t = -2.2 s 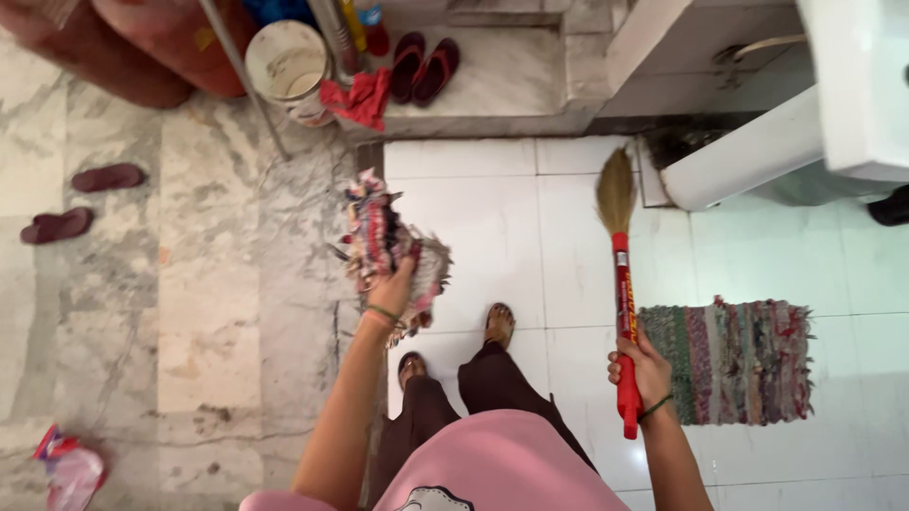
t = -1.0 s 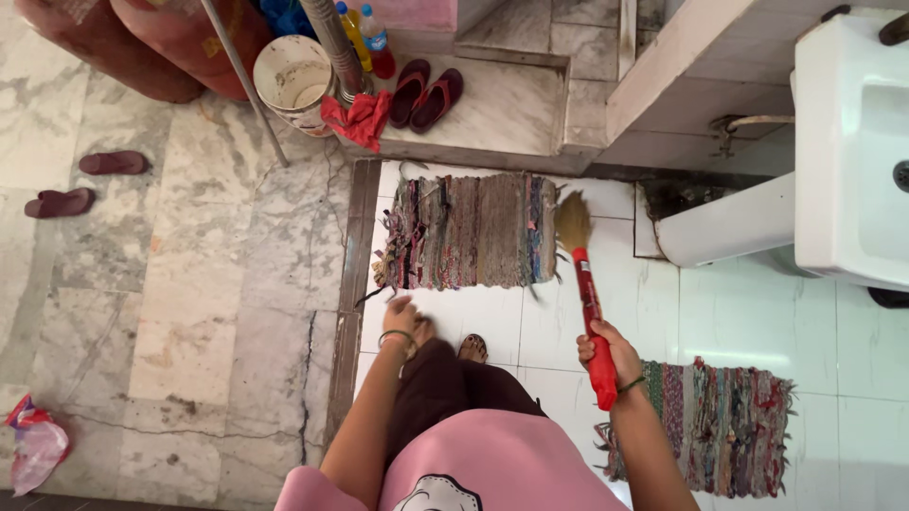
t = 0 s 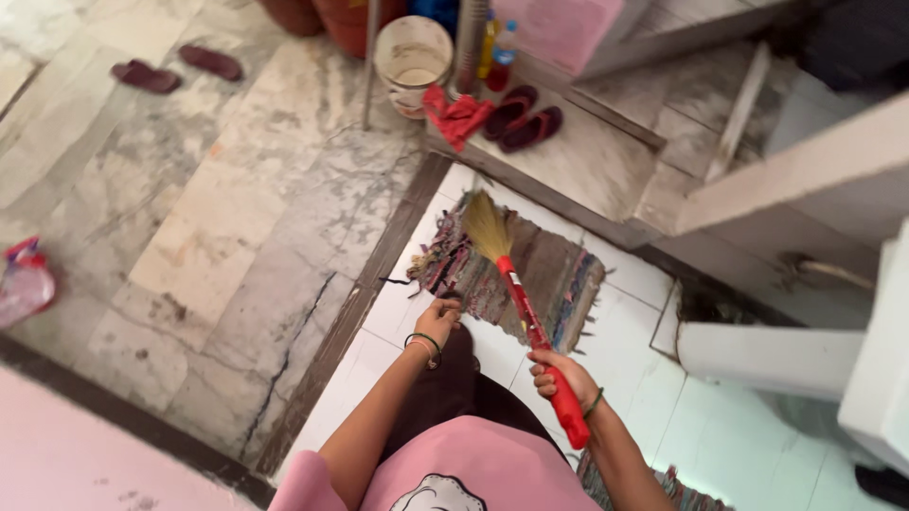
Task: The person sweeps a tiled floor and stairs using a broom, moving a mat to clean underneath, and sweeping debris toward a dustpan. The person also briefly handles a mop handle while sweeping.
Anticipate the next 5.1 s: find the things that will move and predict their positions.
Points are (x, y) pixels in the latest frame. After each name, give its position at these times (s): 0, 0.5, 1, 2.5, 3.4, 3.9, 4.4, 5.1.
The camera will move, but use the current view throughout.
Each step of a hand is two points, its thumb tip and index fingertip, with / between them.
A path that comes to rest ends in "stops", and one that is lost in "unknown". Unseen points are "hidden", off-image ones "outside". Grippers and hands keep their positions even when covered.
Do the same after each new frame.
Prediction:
grass broom with red handle: (518, 298) (413, 221) (364, 174) (359, 208) (365, 209) (264, 341) (253, 300) (99, 369)
left hand: (454, 313)/(457, 305) (352, 316)/(357, 310) (283, 276)/(290, 272) (282, 312)/(286, 307) (282, 336)/(285, 330) (251, 392)/(254, 382) (222, 414)/(225, 404) (189, 457)/(193, 446)
right hand: (538, 350)/(532, 358) (403, 247)/(409, 253) (390, 208)/(389, 214) (372, 239)/(377, 240) (386, 234)/(390, 231) (277, 358)/(284, 358) (299, 329)/(307, 322) (179, 393)/(182, 382)

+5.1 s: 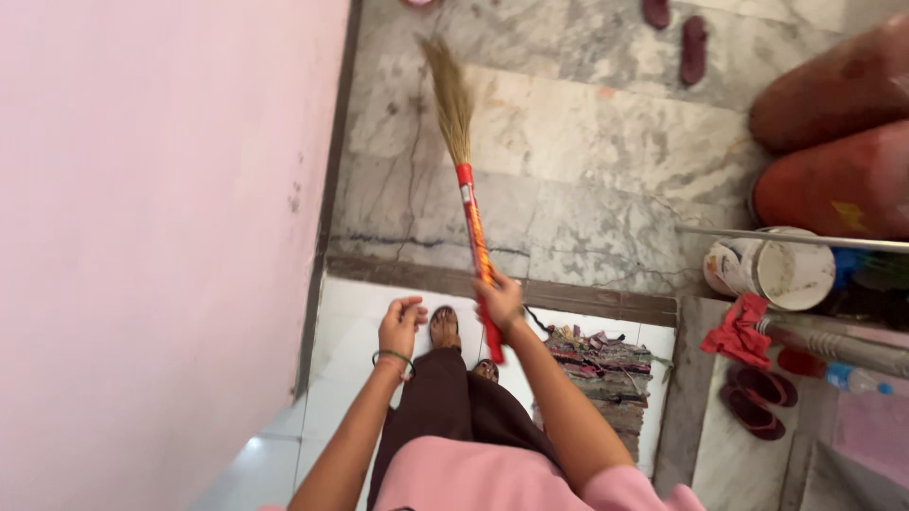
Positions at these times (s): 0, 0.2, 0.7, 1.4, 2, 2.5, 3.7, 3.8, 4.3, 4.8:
grass broom with red handle: (467, 196) (550, 221) (685, 312) (794, 193) (764, 159) (790, 117) (755, 183) (755, 176) (734, 134) (696, 64)
left hand: (414, 308)/(420, 303) (449, 300)/(455, 295) (547, 264)/(550, 260) (663, 185)/(664, 186) (679, 108)/(681, 110) (656, 120)/(656, 122) (635, 117)/(636, 119) (635, 115)/(636, 118) (620, 114)/(624, 116) (609, 136)/(611, 138)
right hand: (474, 283)/(475, 270) (551, 326)/(560, 303) (662, 317)/(660, 321) (772, 231)/(758, 237) (759, 223)/(761, 222) (767, 160)/(767, 162) (742, 236)/(740, 236) (741, 230)/(740, 229) (737, 192)/(734, 190) (728, 170)/(736, 150)

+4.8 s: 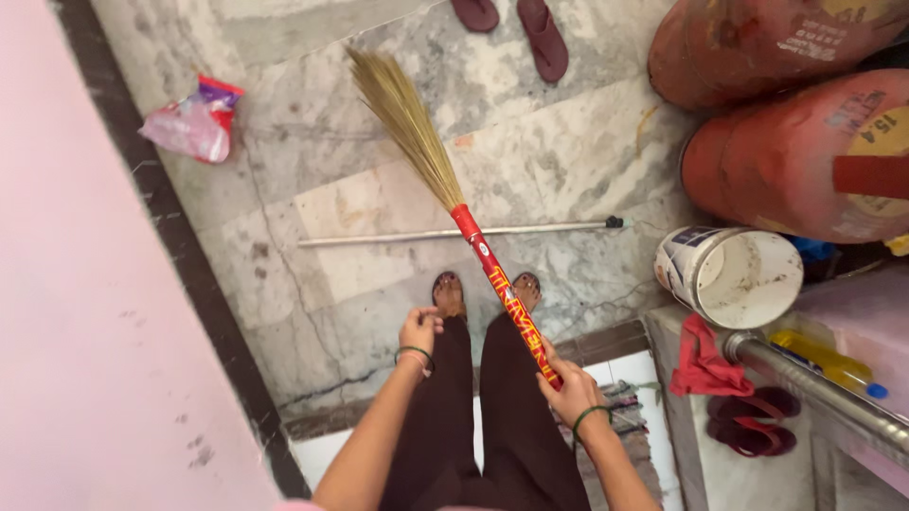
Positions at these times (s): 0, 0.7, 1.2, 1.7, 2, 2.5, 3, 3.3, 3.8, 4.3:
grass broom with red handle: (469, 230) (575, 223) (570, 238) (636, 276) (551, 255) (506, 276) (412, 285) (363, 263) (375, 264) (471, 295)
metal mop handle with teal tip: (463, 233) (479, 233) (471, 243) (385, 261) (348, 258) (146, 378) (173, 428) (196, 464) (350, 501) (363, 505)
left hand: (429, 314)/(435, 310) (509, 235)/(508, 227) (492, 237)/(492, 235) (413, 261)/(414, 256) (304, 278)/(298, 263) (215, 342)/(190, 340) (197, 375)/(178, 375) (206, 415)/(180, 420) (312, 457)/(298, 460) (375, 509)/outside
right hand: (540, 376)/(546, 338) (599, 331)/(612, 323) (586, 351)/(602, 342) (618, 427)/(622, 420) (512, 310)/(521, 308) (534, 359)/(536, 360) (414, 309)/(421, 318) (408, 317)/(419, 322) (454, 271)/(471, 281) (569, 218)/(536, 214)

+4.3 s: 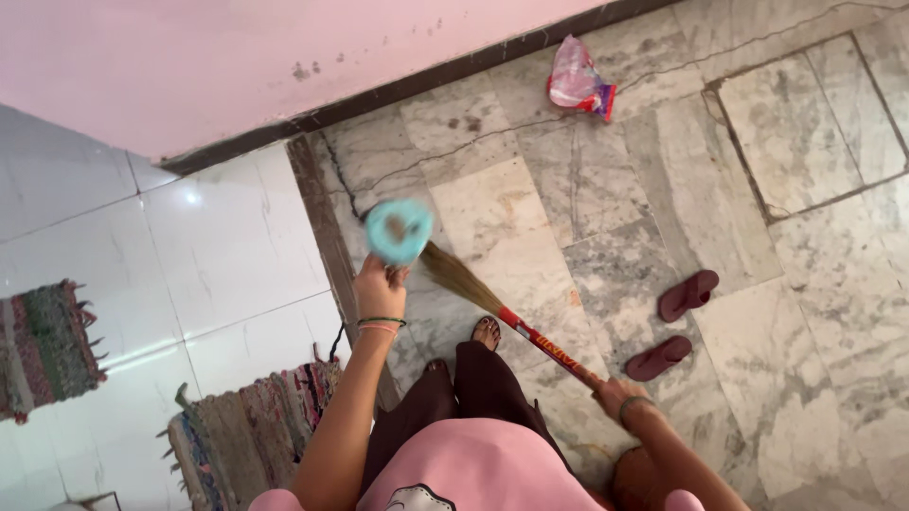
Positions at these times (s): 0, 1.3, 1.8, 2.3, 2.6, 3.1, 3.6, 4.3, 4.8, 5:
grass broom with red handle: (514, 321) (365, 211) (461, 126) (520, 164) (435, 223) (485, 198) (513, 224) (561, 226) (573, 217) (470, 226)
metal mop handle with teal tip: (393, 253) (155, 289) (177, 223) (220, 203) (207, 209) (239, 219) (245, 228) (249, 233) (228, 232) (181, 241)
pink plastic packet: (578, 82) (578, 82) (578, 82) (546, 28) (664, 59) stops
left hand: (406, 266)/(398, 258) (238, 241)/(228, 236) (268, 192)/(259, 187) (299, 181)/(293, 172) (298, 187)/(292, 183) (302, 213)/(294, 203) (320, 203)/(314, 196) (333, 215)/(327, 207) (299, 216)/(293, 209) (258, 228)/(250, 222)
right hand: (596, 396)/(590, 370) (417, 247)/(425, 244) (466, 164)/(468, 162) (523, 232)/(530, 221) (484, 293)/(484, 268) (505, 250)/(509, 257) (570, 304)/(568, 290) (581, 284)/(583, 289) (595, 312)/(605, 293) (542, 310)/(542, 288)

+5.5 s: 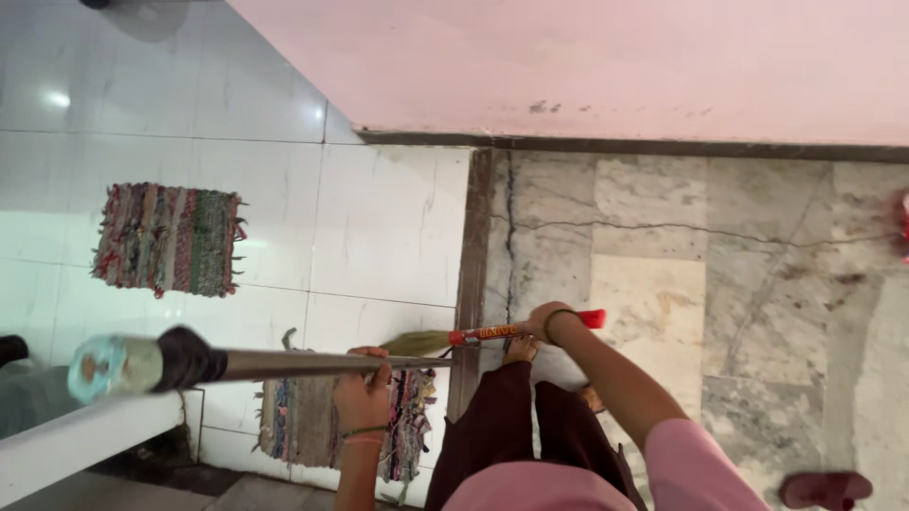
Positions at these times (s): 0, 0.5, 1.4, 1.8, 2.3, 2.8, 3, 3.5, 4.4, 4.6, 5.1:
grass broom with red handle: (476, 335) (523, 237) (694, 406) (596, 471) (778, 396) (766, 448) (699, 464) (889, 422) (600, 389) (593, 327) (696, 233)
metal mop handle with teal tip: (284, 365) (286, 352) (467, 414) (555, 459) (567, 424) (627, 335) (632, 297) (596, 296) (530, 353) (510, 320) (606, 256)
left hand: (391, 363)/(381, 355) (390, 337)/(383, 330) (549, 376)/(547, 373) (613, 417)/(614, 414) (634, 418)/(635, 411) (704, 355)/(711, 347) (709, 322)/(715, 314) (672, 323)/(675, 315) (602, 325)/(605, 319) (573, 307)/(572, 298) (636, 249)/(629, 238)
right hand: (542, 335)/(524, 333) (540, 297)/(544, 287) outside outside/(639, 503) (768, 463)/(765, 461) outside outside (837, 502)/(855, 491) (677, 424)/(651, 409) (656, 370)/(645, 364) (720, 301)/(715, 296)

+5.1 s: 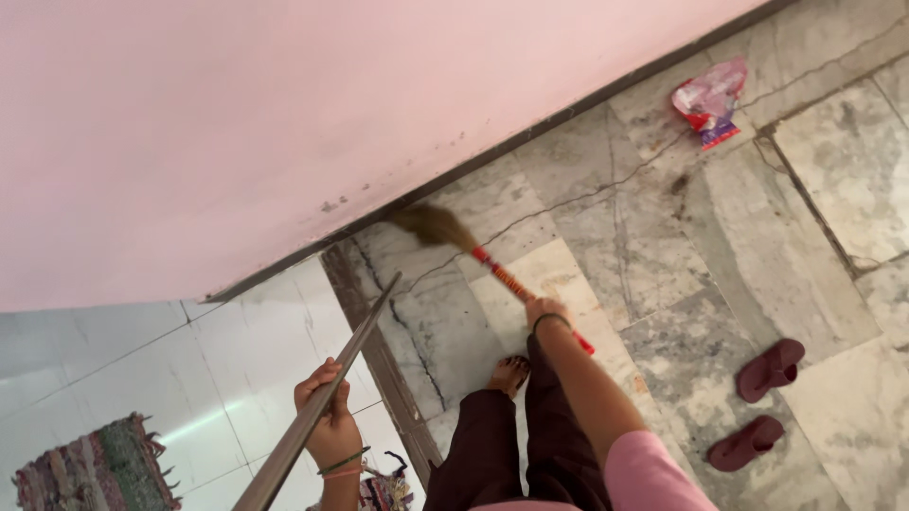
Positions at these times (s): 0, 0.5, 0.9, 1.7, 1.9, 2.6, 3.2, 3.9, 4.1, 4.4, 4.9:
grass broom with red handle: (486, 260) (658, 162) (698, 153) (677, 246) (616, 237) (741, 282) (739, 323) (682, 285) (582, 284) (549, 252) (723, 204)
metal mop handle with teal tip: (315, 407) (398, 300) (460, 232) (453, 225) (451, 219) (468, 219) (498, 211) (476, 213) (456, 220) (436, 234) (461, 214)
left hand: (348, 378)/(334, 375) (464, 274)/(459, 264) (536, 214)/(532, 203) (521, 231)/(522, 217) (523, 234)/(523, 220) (531, 230)/(534, 221) (565, 227)/(570, 215) (549, 228)/(556, 221) (523, 239)/(529, 230) (491, 256)/(489, 243) (531, 221)/(533, 208)
right hand: (534, 308)/(533, 303) (701, 212)/(696, 208) (704, 201)/(703, 197) (660, 327)/(669, 315) (616, 315)/(617, 307) (714, 366)/(722, 355) (727, 391)/(727, 390) (695, 397)/(698, 382) (641, 365)/(632, 339) (602, 293)/(596, 289) (705, 260)/(704, 260)

